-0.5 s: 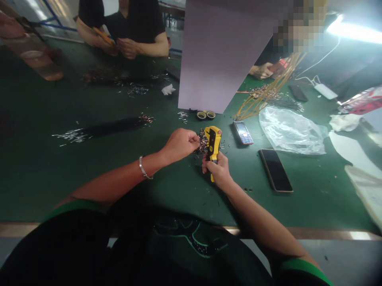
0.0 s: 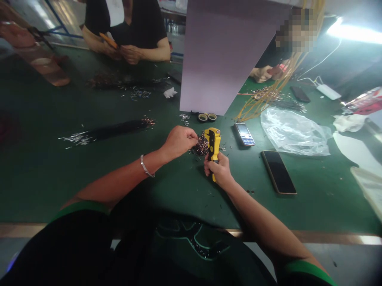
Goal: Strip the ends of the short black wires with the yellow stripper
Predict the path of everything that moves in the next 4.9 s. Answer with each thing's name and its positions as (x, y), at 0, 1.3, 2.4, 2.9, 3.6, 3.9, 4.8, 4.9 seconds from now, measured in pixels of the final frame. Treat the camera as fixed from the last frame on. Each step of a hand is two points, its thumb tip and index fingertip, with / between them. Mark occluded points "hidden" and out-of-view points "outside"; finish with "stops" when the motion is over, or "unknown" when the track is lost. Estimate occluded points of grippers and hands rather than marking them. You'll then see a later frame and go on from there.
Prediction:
yellow and black wire stripper: (213, 148) (217, 147) (213, 147) (214, 148) (212, 148) (211, 147) (204, 145) (205, 144)
short black wire: (198, 141) (202, 144) (204, 146) (204, 145) (203, 145) (202, 145) (196, 140) (197, 140)
left hand: (194, 140)/(196, 142) (197, 143)/(200, 146) (200, 146)/(205, 149) (200, 146)/(205, 148) (198, 146)/(203, 147) (199, 145)/(203, 147) (194, 141)/(198, 142) (195, 141)/(198, 142)

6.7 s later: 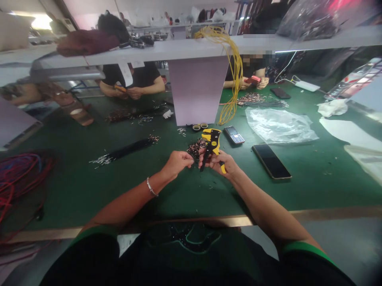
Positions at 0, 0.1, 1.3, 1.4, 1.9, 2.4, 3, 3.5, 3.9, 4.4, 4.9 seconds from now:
yellow and black wire stripper: (213, 145) (214, 145) (208, 151) (208, 152) (205, 152) (204, 154) (197, 161) (203, 156) (205, 155) (198, 160) (199, 158)
short black wire: (194, 161) (193, 162) (191, 150) (193, 149) (196, 152) (197, 155) (197, 155) (197, 155) (198, 156) (195, 156) (192, 157)
left hand: (193, 162)/(194, 162) (192, 161)/(193, 162) (188, 150)/(190, 153) (189, 150)/(191, 152) (193, 151)/(196, 153) (195, 155)/(199, 158) (201, 156)/(196, 160) (197, 156)/(197, 157) (195, 158)/(199, 160) (202, 160)/(197, 160) (198, 158)/(199, 158)
right hand: (214, 162)/(202, 152) (215, 161)/(203, 151) (205, 165)/(201, 156) (205, 165)/(201, 157) (203, 170)/(200, 160) (202, 171)/(200, 165) (204, 169)/(201, 151) (200, 171)/(198, 168) (201, 172)/(201, 169) (202, 167)/(202, 152) (202, 171)/(200, 159)

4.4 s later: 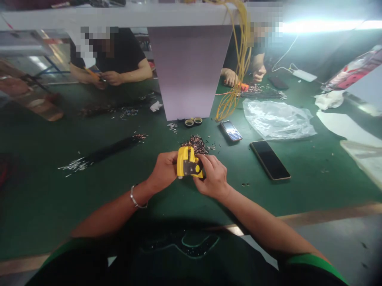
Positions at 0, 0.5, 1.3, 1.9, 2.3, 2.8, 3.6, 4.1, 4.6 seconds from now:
yellow and black wire stripper: (190, 165) (193, 161) (190, 157) (190, 159) (193, 156) (192, 154) (199, 152) (200, 156) (200, 156)
short black wire: (187, 161) (184, 161) (181, 156) (181, 156) (185, 153) (184, 151) (180, 147) stops
left hand: (196, 167)/(190, 166) (191, 163)/(192, 162) (188, 160)/(186, 160) (190, 161)/(184, 160) (187, 158)/(185, 158) (189, 152)/(184, 157) (181, 149)/(181, 149) (177, 147)/(177, 147) (180, 147)/(180, 148)
right hand: (196, 172)/(195, 156) (196, 176)/(193, 162) (193, 173)/(196, 170) (192, 174)/(194, 170) (192, 169)/(197, 169) (193, 166)/(195, 166) (198, 164)/(196, 161) (202, 176)/(193, 165) (203, 177)/(192, 165)

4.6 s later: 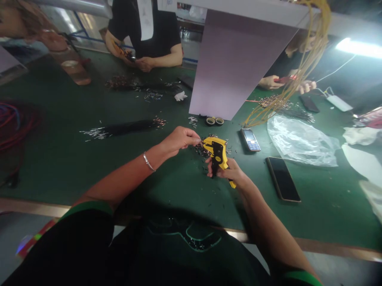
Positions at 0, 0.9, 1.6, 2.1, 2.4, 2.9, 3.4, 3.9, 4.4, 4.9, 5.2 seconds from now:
short black wire: (201, 141) (201, 142) (200, 142) (201, 142) (203, 144) (205, 144) (207, 142) (207, 138) (205, 138) (209, 139) (211, 139)
left hand: (200, 142)/(201, 142) (201, 143)/(201, 144) (199, 145)/(201, 144) (199, 145)/(202, 145) (200, 146)/(203, 147) (206, 145)/(206, 147) (208, 144)/(208, 145) (207, 140)/(207, 142) stops
right hand: (217, 176)/(208, 162) (216, 176)/(206, 162) (214, 177)/(205, 165) (215, 176)/(207, 166) (215, 178)/(208, 168) (213, 178)/(213, 171) (212, 177)/(213, 171) (213, 173)/(213, 167) stops

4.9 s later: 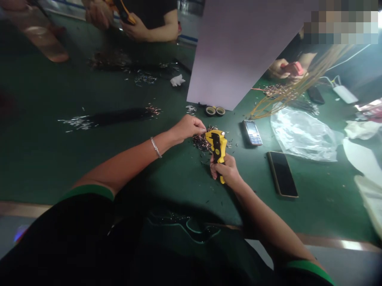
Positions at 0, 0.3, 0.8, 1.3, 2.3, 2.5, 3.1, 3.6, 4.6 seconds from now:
yellow and black wire stripper: (218, 150) (222, 150) (219, 152) (217, 150) (236, 142) (243, 136) (250, 131) (229, 138) (219, 141)
short black wire: (206, 130) (208, 131) (205, 132) (198, 124) (205, 128) (207, 130) (209, 136) (205, 128) (208, 137)
left hand: (204, 130)/(204, 132) (203, 132)/(204, 133) (204, 133)/(204, 134) (198, 124)/(199, 126) (202, 127)/(205, 131) (203, 128)/(205, 133) (205, 136)/(207, 138) (201, 128)/(204, 131) (202, 138)/(204, 144)
right hand: (210, 165)/(210, 160) (211, 165)/(212, 160) (210, 166)/(212, 162) (211, 168)/(212, 163) (221, 160)/(219, 146) (225, 153)/(224, 138) (230, 148)/(230, 130) (215, 156)/(214, 142) (209, 158)/(210, 153)

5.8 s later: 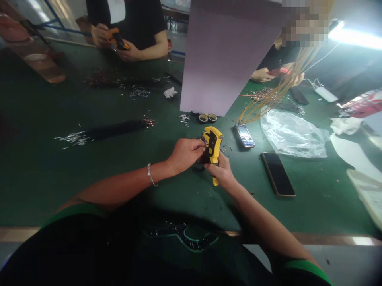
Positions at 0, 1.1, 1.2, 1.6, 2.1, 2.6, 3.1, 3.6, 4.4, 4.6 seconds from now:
yellow and black wire stripper: (213, 148) (209, 147) (209, 147) (209, 146) (207, 145) (200, 140) (201, 138) (212, 142) (240, 161) (235, 165)
short black wire: (205, 146) (202, 145) (202, 145) (203, 144) (201, 143) (194, 139) (194, 136) (184, 137) (144, 153) (146, 155)
left hand: (202, 148)/(205, 156) (201, 146)/(204, 151) (200, 146)/(203, 151) (199, 145)/(200, 152) (198, 144)/(201, 150) (195, 140)/(199, 142) (193, 138)/(197, 139) (184, 138)/(184, 139) (146, 154)/(145, 152) (148, 156)/(147, 155)
right hand: (205, 165)/(203, 159) (202, 162)/(201, 156) (201, 161)/(201, 156) (201, 158)/(201, 156) (201, 156)/(202, 155) (197, 152)/(201, 153) (196, 149)/(200, 151) (205, 155)/(204, 150) (232, 178)/(227, 168) (230, 182)/(225, 173)

